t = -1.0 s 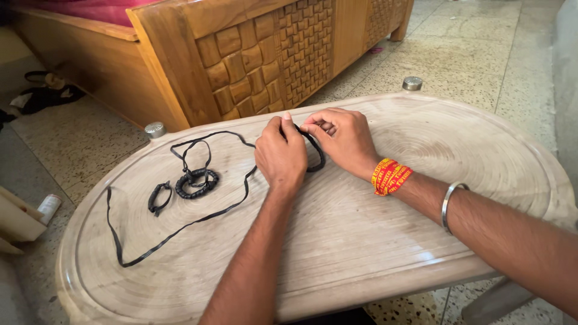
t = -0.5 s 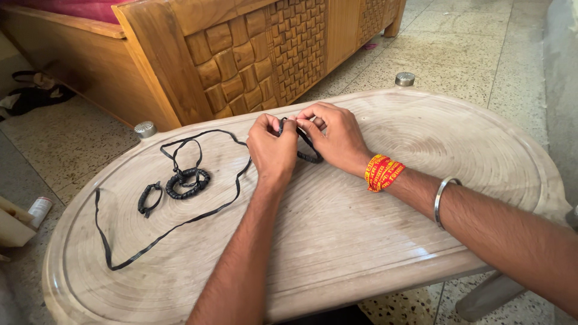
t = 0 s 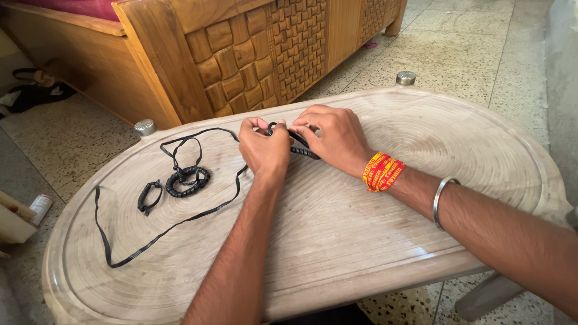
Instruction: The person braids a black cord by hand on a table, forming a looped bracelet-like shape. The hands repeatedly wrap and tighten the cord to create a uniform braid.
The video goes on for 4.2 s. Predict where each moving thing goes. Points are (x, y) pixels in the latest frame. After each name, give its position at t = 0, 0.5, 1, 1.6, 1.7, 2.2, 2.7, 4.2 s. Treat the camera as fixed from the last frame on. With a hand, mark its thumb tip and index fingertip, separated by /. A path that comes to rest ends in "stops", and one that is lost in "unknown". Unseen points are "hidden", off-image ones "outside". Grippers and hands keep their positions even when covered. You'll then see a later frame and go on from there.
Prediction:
thin black braided bracelet: (296, 142) (294, 142) (299, 134) (288, 136) (288, 135) (312, 113) (327, 111) (308, 130)
left hand: (280, 120)/(267, 128) (282, 115)/(272, 122) (288, 103)/(294, 117) (275, 104)/(277, 117) (276, 100)/(279, 114) (287, 106)/(293, 118) (209, 88)/(216, 105) (202, 172)/(199, 161)
right hand: (296, 128)/(298, 125) (295, 136)/(295, 125) (299, 119)/(295, 123) (299, 100)/(295, 118) (297, 100)/(294, 118) (323, 86)/(314, 102) (332, 90)/(326, 99) (308, 113)/(307, 116)

